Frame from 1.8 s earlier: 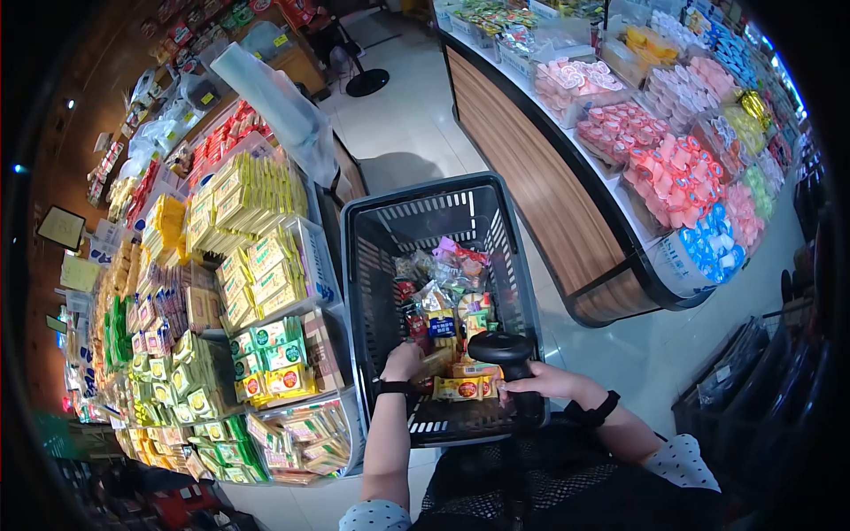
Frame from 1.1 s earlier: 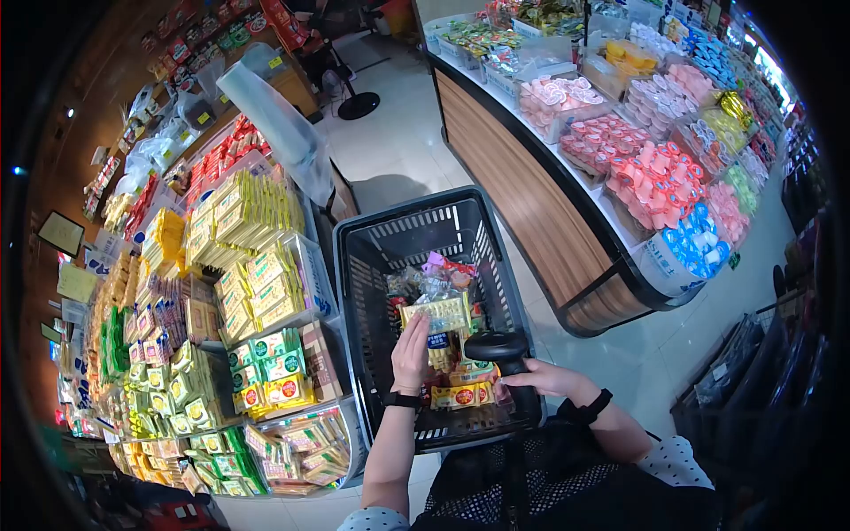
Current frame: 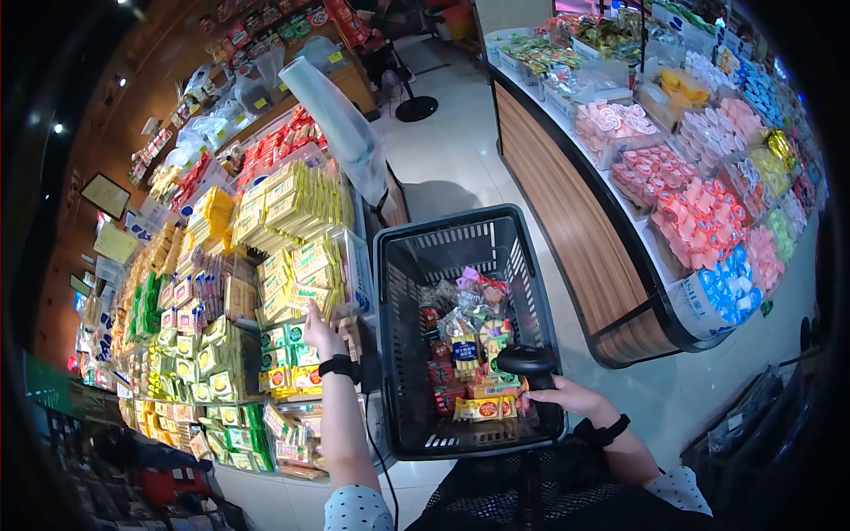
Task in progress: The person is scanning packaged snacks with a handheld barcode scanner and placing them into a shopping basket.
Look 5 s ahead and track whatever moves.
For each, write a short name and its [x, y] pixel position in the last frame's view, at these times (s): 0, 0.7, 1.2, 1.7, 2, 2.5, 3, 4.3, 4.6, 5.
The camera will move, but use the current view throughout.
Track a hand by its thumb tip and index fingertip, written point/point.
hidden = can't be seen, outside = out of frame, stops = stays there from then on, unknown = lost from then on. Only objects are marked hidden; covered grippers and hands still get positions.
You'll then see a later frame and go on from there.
bright yellow snack packet with red circle: [479, 409] [479, 409] [479, 409] [479, 409] [478, 402] [483, 360] [462, 360] [346, 375] [310, 378] [310, 375]
left hand: [308, 298]/[315, 299] [377, 282]/[354, 270] [481, 514]/[501, 512] [486, 391]/[484, 374] [475, 409]/[475, 392] [487, 373]/[477, 360] [448, 342]/[470, 340] [346, 376]/[339, 350] [304, 382]/[305, 356] [402, 370]/[399, 346]

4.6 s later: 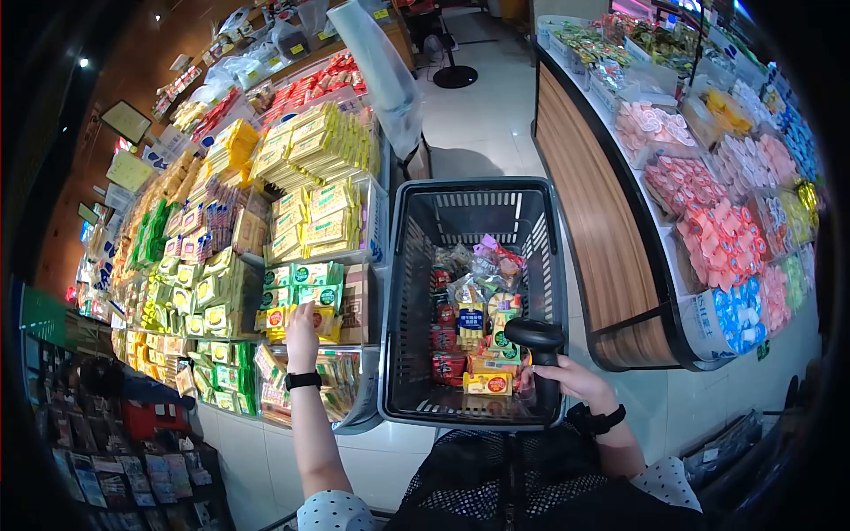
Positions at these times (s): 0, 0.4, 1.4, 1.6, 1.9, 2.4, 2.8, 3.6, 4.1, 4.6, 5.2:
bright yellow snack packet with red circle: [487, 384] [487, 384] [497, 366] [492, 356] [476, 323] [470, 306] [478, 309] [267, 309] stops
left hand: [305, 322]/[311, 296] [413, 321]/[414, 295] [495, 376]/[498, 353] [488, 341]/[495, 340] [464, 317]/[487, 304] [477, 317]/[470, 286] [481, 324]/[477, 291] [263, 303]/[258, 288] [274, 295]/[255, 264] [492, 307]/[481, 284] [511, 344]/[499, 322]

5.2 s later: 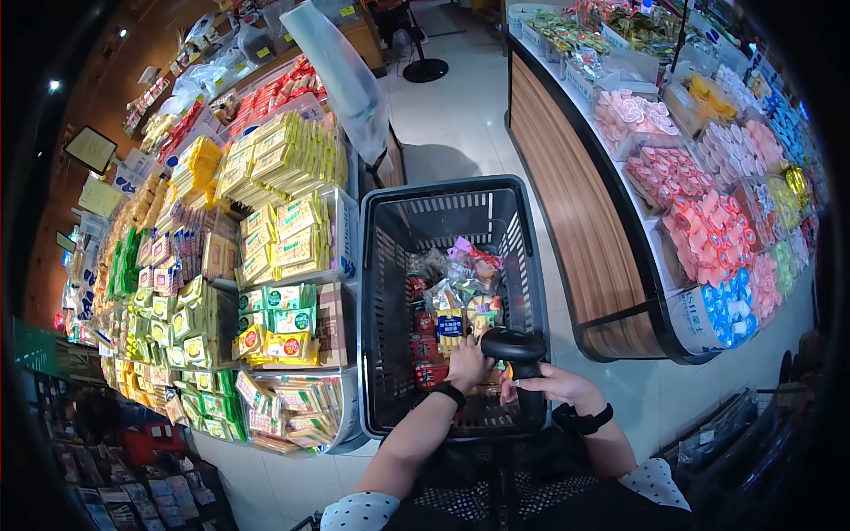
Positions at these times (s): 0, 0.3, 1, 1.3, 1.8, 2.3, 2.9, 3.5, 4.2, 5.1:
green snack packet: [481, 332] [479, 337] [457, 311] [439, 311] [456, 320] [455, 327] [446, 325] [273, 305] [291, 319] [291, 319]
green snack packet: hidden hidden hidden hidden hidden hidden [486, 362] [486, 362] [486, 362] [467, 326]
left hand: [494, 359]/[480, 336] [496, 362]/[479, 354] [446, 306]/[466, 308] [447, 325]/[453, 300] [442, 303]/[478, 304] [424, 298]/[466, 311] [416, 301]/[456, 306] [275, 296]/[258, 303] [439, 307]/[424, 292] [455, 318]/[460, 317]

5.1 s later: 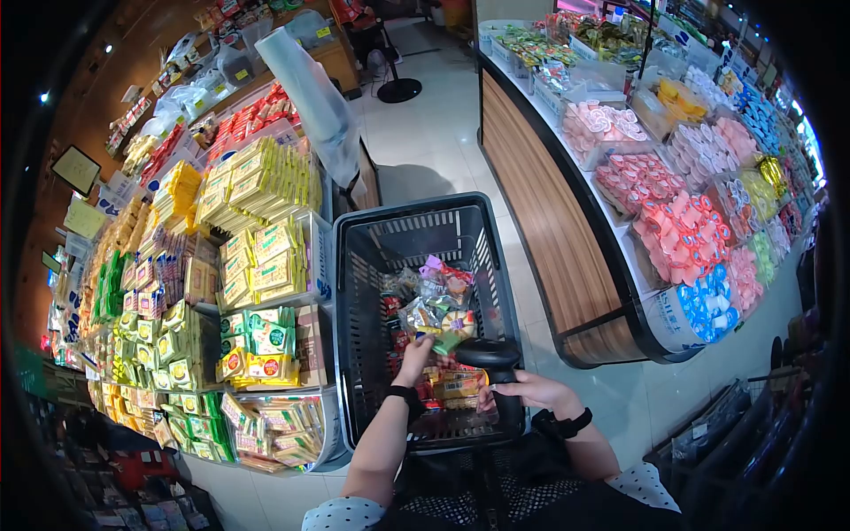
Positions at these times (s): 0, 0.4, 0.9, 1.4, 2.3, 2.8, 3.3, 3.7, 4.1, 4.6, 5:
black plastic shopping basket: [426, 320] [426, 320] [426, 320] [426, 320] [426, 320] [426, 320] [426, 320] [429, 326] [430, 325] [435, 319] [436, 294]
black handheld barcode scanner: [493, 364] [493, 364] [494, 366] [489, 367] [491, 361] [494, 363] [519, 368] [508, 390] [503, 395] [513, 388] [521, 354]
green snack packet: [445, 341] [430, 318] [445, 324] [299, 313] [242, 317] stops
left hand: [433, 333]/[439, 332] [446, 340]/[446, 321] [455, 347]/[456, 334] [313, 324]/[313, 308] [255, 319]/[252, 333] [278, 343]/[275, 343] [369, 401]/[342, 380] [348, 412]/[331, 391] [350, 415]/[319, 393] [353, 405]/[327, 388] [357, 379]/[333, 361]
right hand: [497, 384]/[482, 384] [497, 385]/[481, 385] [499, 388]/[482, 387] [495, 389]/[479, 391] [496, 381]/[478, 380] [498, 384]/[480, 382] [508, 392]/[502, 376] [491, 410]/[493, 391] [494, 408]/[492, 401] [506, 401]/[500, 400] [511, 366]/[506, 368]

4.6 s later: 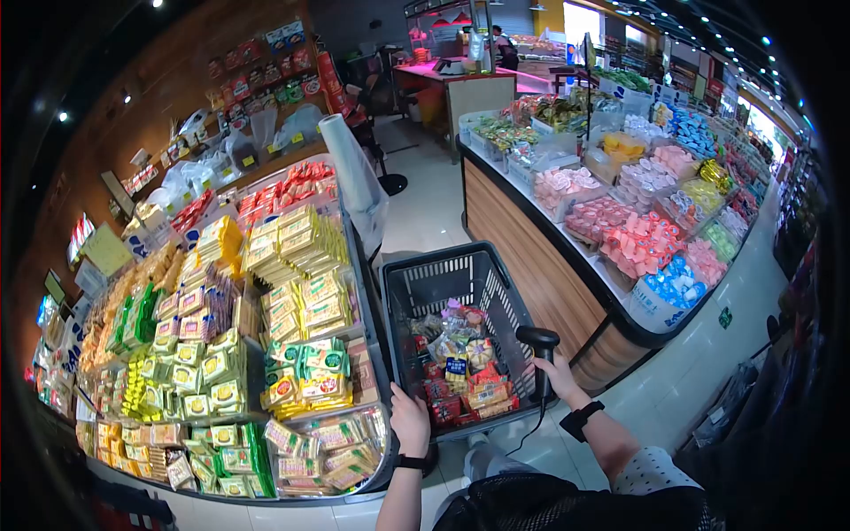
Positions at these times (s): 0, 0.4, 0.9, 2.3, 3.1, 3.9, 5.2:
black plastic shopping basket: [461, 340] [458, 321] [458, 264] [451, 252] [438, 223] [439, 221] [419, 187]
black handheld barcode scanner: [539, 346] [537, 323] [515, 253] [505, 244] [485, 201] [481, 197] [455, 154]
left hand: [415, 395]/[392, 381] [417, 371]/[395, 359] [414, 292]/[397, 283] [406, 268]/[392, 265] [408, 224]/[395, 224] [407, 225]/[394, 225] [397, 185]/[388, 186]
right hand: [537, 355]/[532, 362] [533, 332]/[529, 339] [512, 261]/[508, 268] [501, 252]/[500, 252] [482, 208]/[483, 206] [479, 203]/[478, 202] [452, 156]/[452, 158]

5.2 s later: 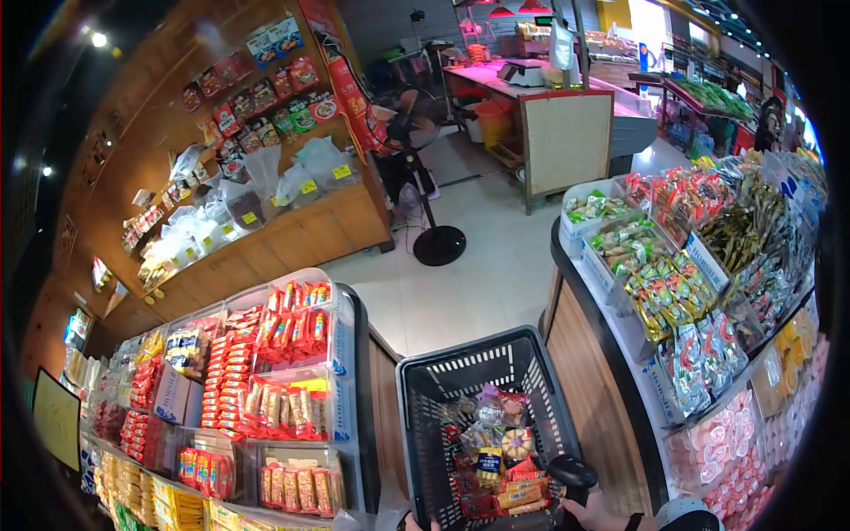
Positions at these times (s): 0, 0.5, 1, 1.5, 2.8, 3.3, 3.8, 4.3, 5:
black plastic shopping basket: [485, 435] [476, 453] [470, 464] [481, 467] [505, 393] [501, 418] [520, 420] [479, 382] [401, 289]
black handheld barcode scanner: [574, 478] [569, 471] [564, 479] [578, 490] [584, 408] [583, 411] [588, 409] [539, 392] [458, 306]
left hand: [434, 522]/[416, 515] [432, 520]/[411, 511] [430, 530]/[414, 524] outside [483, 496]/[459, 493] [477, 497]/[454, 495] [488, 501]/[462, 496] [423, 459]/[394, 443] [370, 356]/[344, 345]
right hand: [564, 498]/[564, 489] [558, 487]/[557, 477] [557, 496]/[555, 494] [567, 507]/[566, 503] [583, 430]/[586, 412] [581, 430]/[581, 425] [586, 427]/[590, 419] [532, 411]/[540, 402] [451, 319]/[458, 315]

